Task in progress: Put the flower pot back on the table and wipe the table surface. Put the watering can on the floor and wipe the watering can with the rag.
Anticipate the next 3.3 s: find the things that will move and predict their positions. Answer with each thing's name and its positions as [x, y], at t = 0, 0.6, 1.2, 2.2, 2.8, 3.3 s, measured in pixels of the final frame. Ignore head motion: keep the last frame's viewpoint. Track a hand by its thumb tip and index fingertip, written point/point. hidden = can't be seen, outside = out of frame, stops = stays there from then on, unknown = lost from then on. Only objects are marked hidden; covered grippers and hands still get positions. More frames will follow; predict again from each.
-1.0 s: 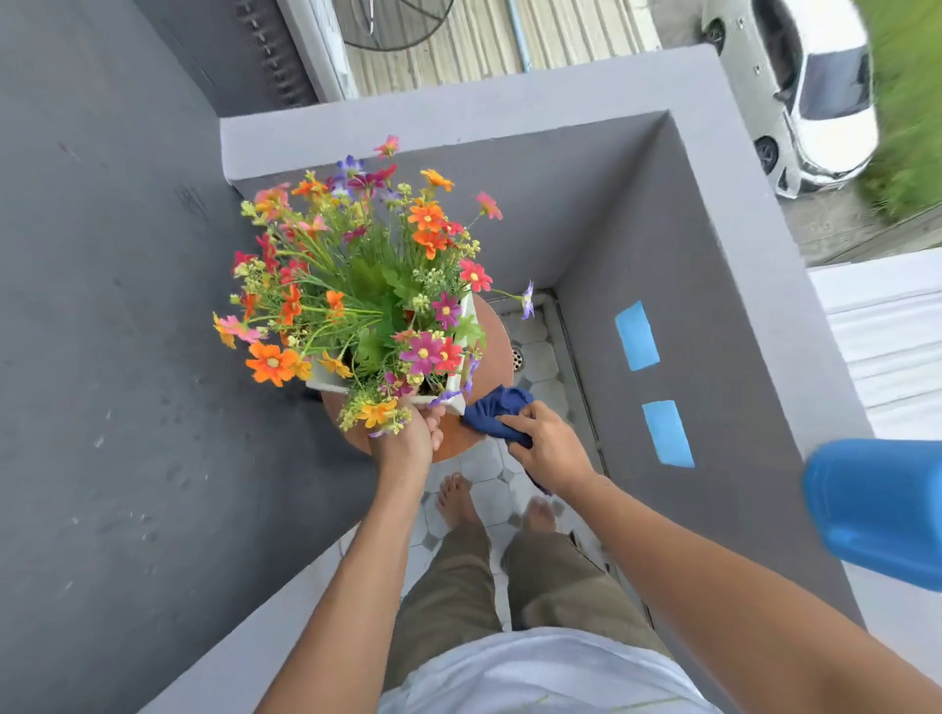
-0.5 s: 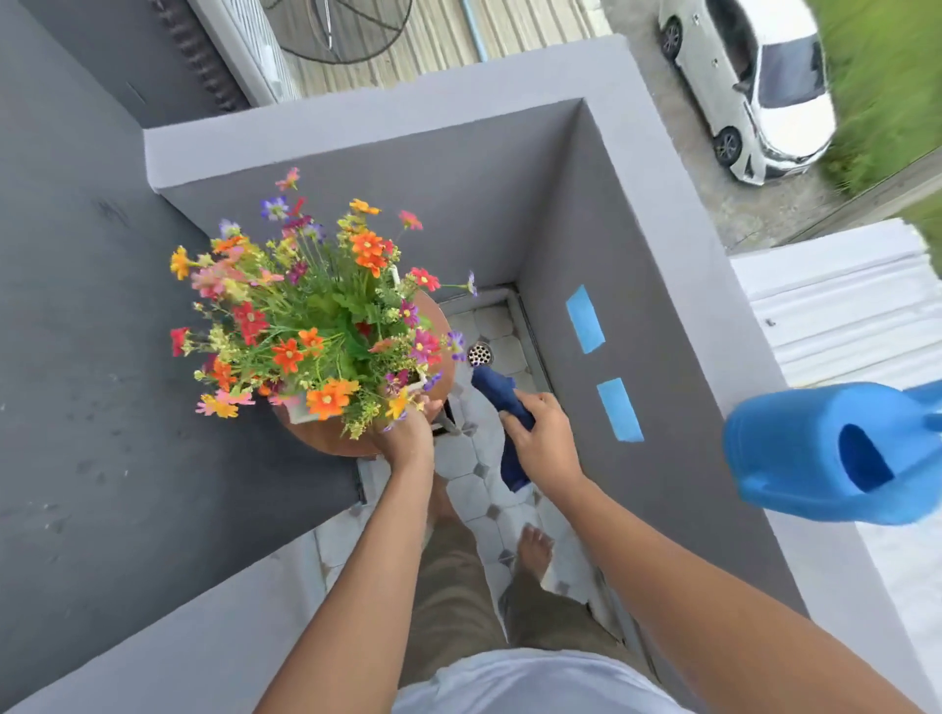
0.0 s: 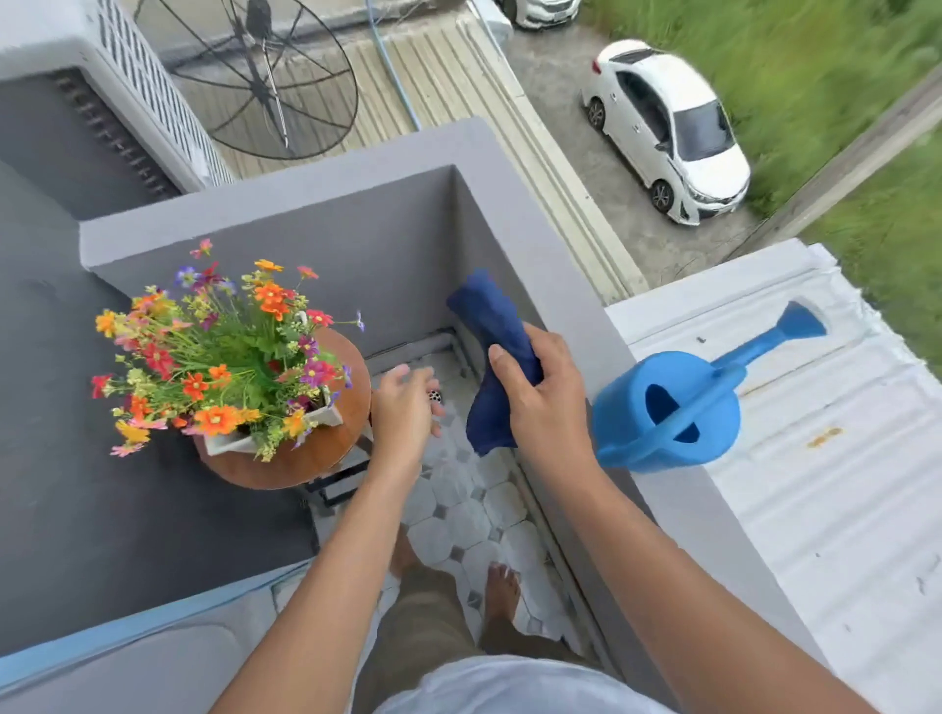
dark blue rag: [496, 353] outside [792, 384] [491, 443] [457, 435] [440, 404]
blue watering can: [670, 412] [668, 401] [583, 405] [436, 425] [437, 416] [437, 416]
left hand: [425, 374]/[423, 372] [761, 396]/[769, 427] [590, 356]/[611, 382] [443, 423]/[437, 429] [442, 408]/[455, 424] [415, 404]/[417, 412]
right hand: [501, 353]/[494, 346] outside [806, 368]/[797, 360] [494, 433]/[495, 442] [469, 450]/[452, 428] [457, 421]/[451, 402]

